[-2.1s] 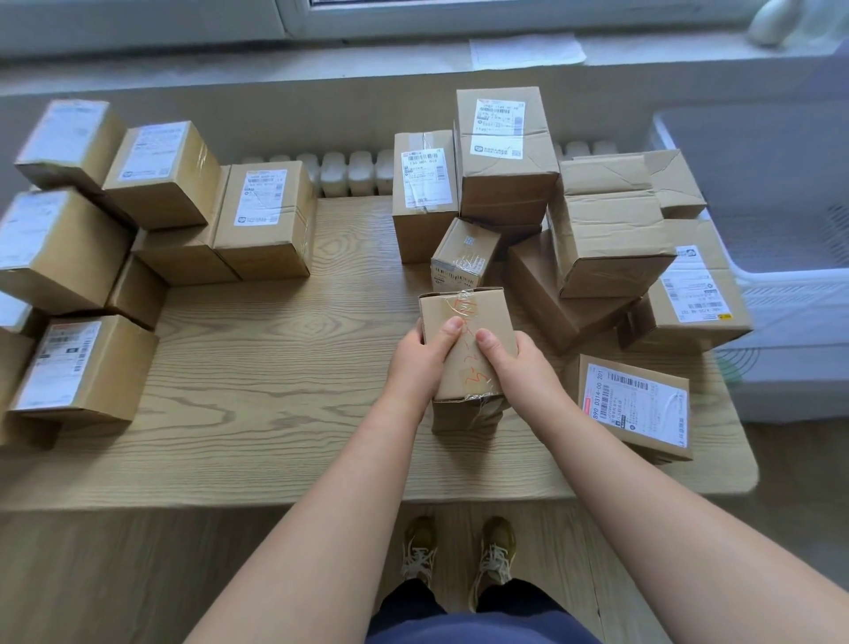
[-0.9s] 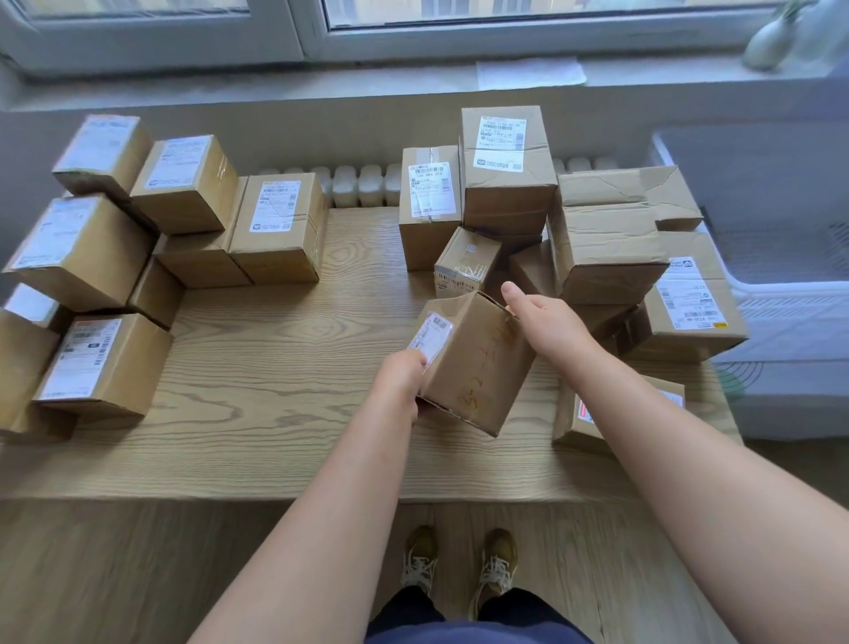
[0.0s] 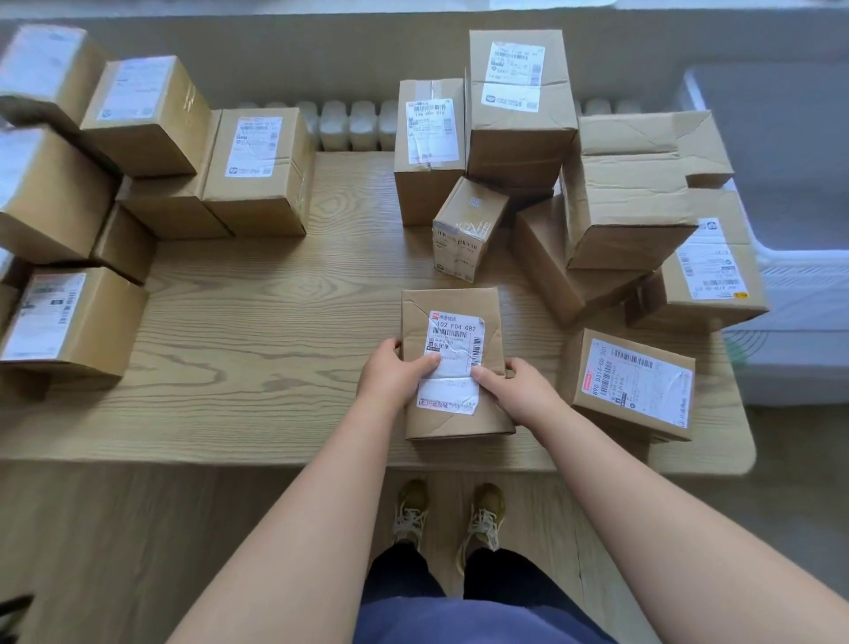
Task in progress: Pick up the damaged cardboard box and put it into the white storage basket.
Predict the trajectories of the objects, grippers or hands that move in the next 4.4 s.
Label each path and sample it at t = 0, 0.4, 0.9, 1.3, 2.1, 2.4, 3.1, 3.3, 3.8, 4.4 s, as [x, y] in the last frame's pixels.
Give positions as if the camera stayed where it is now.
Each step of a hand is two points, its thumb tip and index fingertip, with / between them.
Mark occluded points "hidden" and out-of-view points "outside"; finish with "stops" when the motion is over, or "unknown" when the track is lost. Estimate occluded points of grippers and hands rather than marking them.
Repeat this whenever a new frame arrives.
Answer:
medium cardboard box with red-marked white label: [455, 363] [455, 362] [462, 336] [463, 321] [466, 323] [466, 322] [465, 329] [483, 341] [571, 307] outside
left hand: [440, 360]/[415, 346] [449, 357]/[416, 344] [444, 347]/[421, 304] [409, 354]/[410, 305] [454, 297]/[440, 289] [452, 292]/[423, 276] [410, 271]/[426, 285] [401, 258]/[428, 277] [546, 298]/[536, 248] outside
right hand: [472, 368]/[489, 366] [474, 374]/[492, 358] [534, 293]/[511, 316] [538, 297]/[509, 305] [493, 312]/[503, 296] [497, 310]/[499, 295] [485, 351]/[497, 321] [521, 304]/[524, 316] [623, 304]/[605, 312] outside

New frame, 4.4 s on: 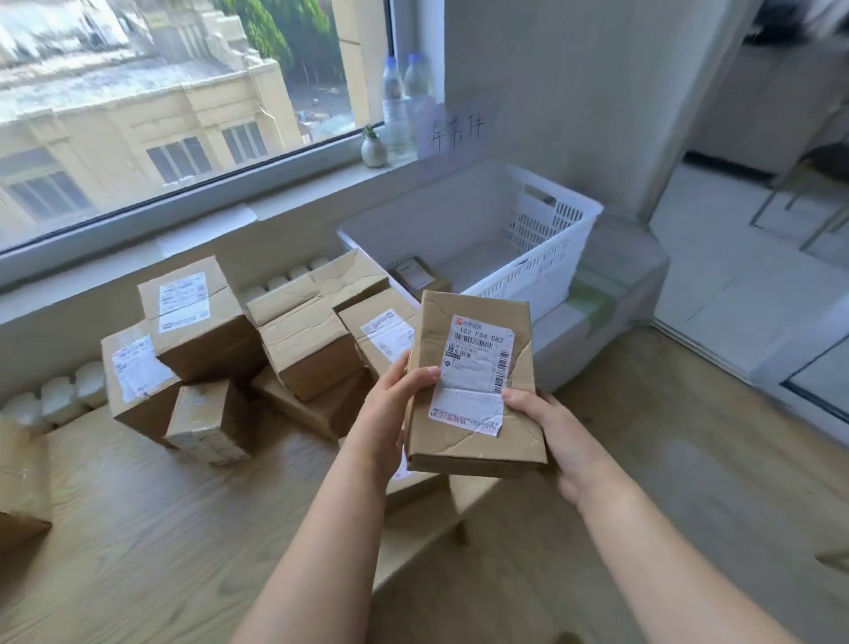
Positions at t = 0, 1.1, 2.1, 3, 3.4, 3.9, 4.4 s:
medium cardboard box with red-marked white label: [474, 382] [617, 212] [475, 235] [458, 258] stops
left hand: [445, 377]/[443, 351] [596, 195]/[589, 214] [470, 235]/[469, 246] [456, 272]/[444, 267] [462, 251]/[452, 248] [514, 304]/[486, 303] [534, 498]/[485, 489]
right hand: [499, 398]/[492, 386] [645, 196]/[631, 212] [487, 224]/[486, 236] [475, 253]/[481, 256] [483, 232]/[480, 240] [495, 249]/[485, 258] [504, 396]/[484, 404]

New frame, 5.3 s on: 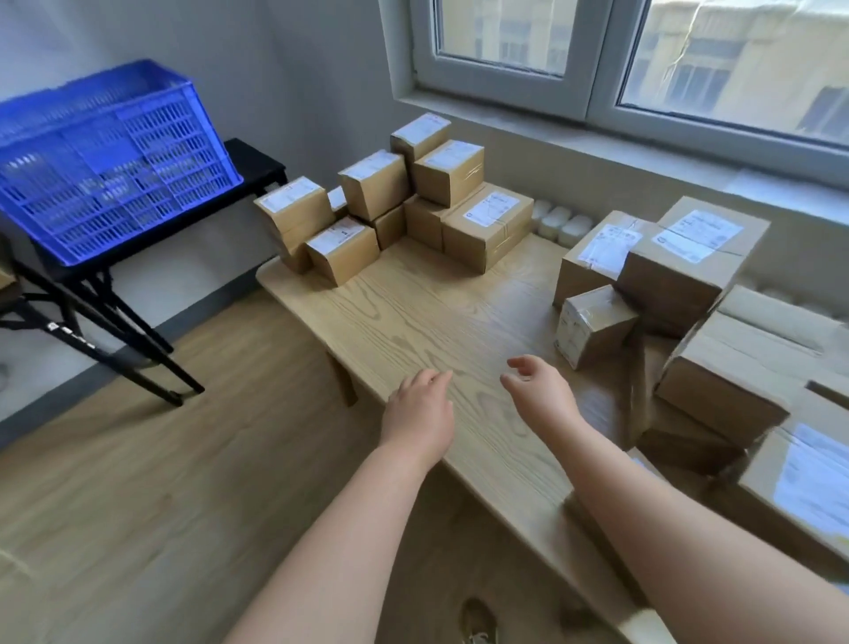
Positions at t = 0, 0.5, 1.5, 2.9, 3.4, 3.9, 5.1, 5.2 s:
small crumpled taped cardboard box: [594, 327] [594, 327] [581, 323] [523, 372] [518, 347] [541, 256] [546, 211] [541, 210]
left hand: [446, 395]/[446, 364] [494, 307]/[507, 292] [565, 314]/[563, 309] [519, 358]/[518, 361] [499, 329]/[510, 333] [536, 239]/[544, 234] [532, 180]/[538, 183] [539, 168]/[550, 193]
right hand: [506, 371]/[509, 358] [547, 314]/[557, 308] [582, 330]/[591, 333] [527, 369]/[527, 371] [516, 347]/[538, 356] [532, 246]/[558, 261] [553, 214]/[569, 203] [547, 207]/[568, 197]

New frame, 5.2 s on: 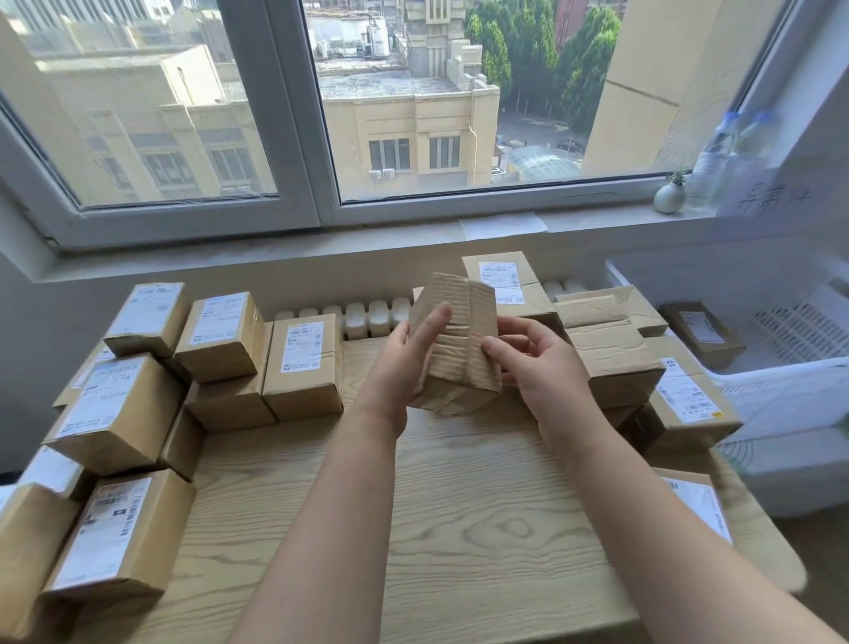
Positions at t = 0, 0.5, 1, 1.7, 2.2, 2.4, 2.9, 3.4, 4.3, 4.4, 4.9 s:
small crumpled taped cardboard box: [455, 341] [455, 348] [472, 353] [468, 347] [470, 345] [469, 346] [461, 342] [456, 353] [475, 347] [473, 347] [458, 356]
left hand: [450, 310]/[449, 321] [453, 336]/[456, 338] [469, 344]/[476, 342] [444, 315]/[458, 328] [457, 331]/[461, 337] [463, 333]/[462, 339] [439, 325]/[450, 341] [463, 321]/[430, 326] [470, 328]/[458, 298] [464, 326]/[452, 299] [416, 292]/[464, 322]
right hand: [485, 341]/[488, 321] [475, 337]/[474, 332] [487, 352]/[477, 353] [496, 350]/[505, 326] [490, 339]/[479, 335] [492, 344]/[480, 333] [487, 341]/[489, 332] [478, 363]/[493, 323] [489, 336]/[472, 340] [493, 330]/[470, 339] [486, 332]/[469, 343]

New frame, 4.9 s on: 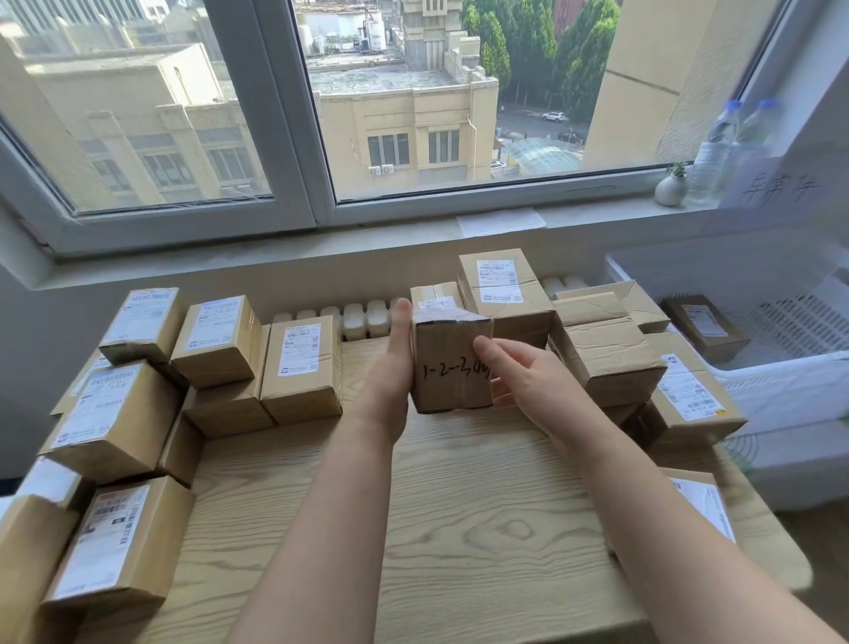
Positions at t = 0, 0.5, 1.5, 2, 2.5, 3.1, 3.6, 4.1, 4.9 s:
small crumpled taped cardboard box: [452, 361] [473, 345] [483, 356] [482, 369] [485, 360] [483, 358] [466, 384] [600, 460] outside
left hand: [408, 297]/[459, 325] [471, 340]/[468, 327] [473, 319]/[460, 308] [479, 367]/[468, 334] [503, 383]/[469, 305] [473, 340]/[449, 306] [443, 335]/[470, 343] [610, 464]/[600, 424] outside
right hand: [479, 338]/[464, 347] [483, 338]/[479, 344] [514, 342]/[488, 330] [513, 328]/[488, 335] [508, 330]/[491, 324] [492, 340]/[480, 328] [469, 391]/[462, 344] [638, 432]/[619, 434] outside

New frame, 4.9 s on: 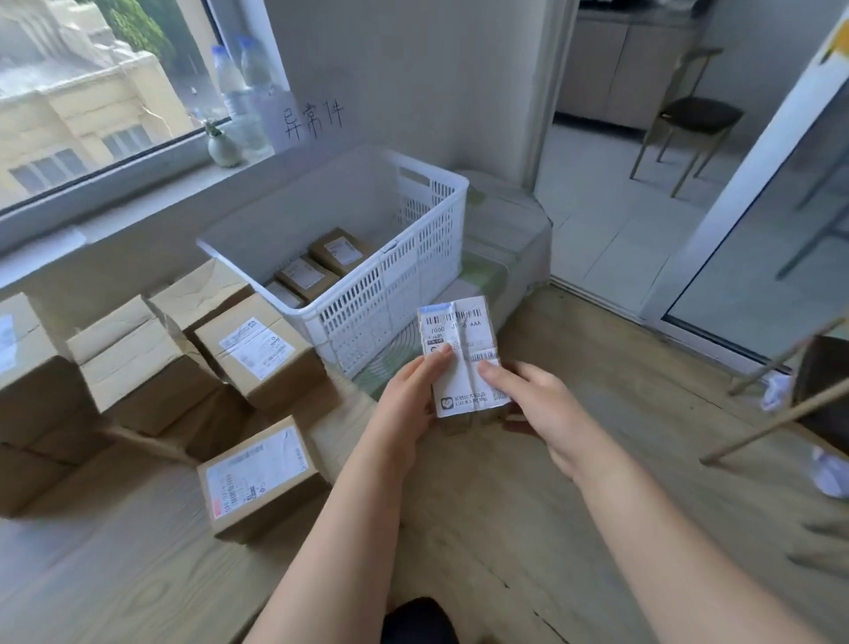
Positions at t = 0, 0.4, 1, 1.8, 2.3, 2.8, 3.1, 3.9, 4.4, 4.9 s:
small crumpled taped cardboard box: [462, 361] [482, 267] [452, 183] [378, 189] [365, 224] [363, 242] [363, 240] [364, 230] [364, 230] hidden
left hand: [453, 353]/[468, 355] [476, 251]/[485, 259] [442, 163]/[447, 177] [362, 181]/[374, 189] [353, 231]/[344, 237] [356, 252]/[348, 251] [356, 252]/[343, 245] [341, 210]/[319, 206] [292, 271]/[259, 271] [283, 510]/[226, 531]
right hand: [476, 364]/[470, 368] [495, 257]/[489, 265] [461, 163]/[457, 179] [381, 177]/[381, 186] [364, 215]/[365, 222] [367, 235]/[366, 242] [365, 231]/[369, 239] [340, 190]/[335, 195] [301, 229]/[287, 236] [268, 435]/[238, 440]

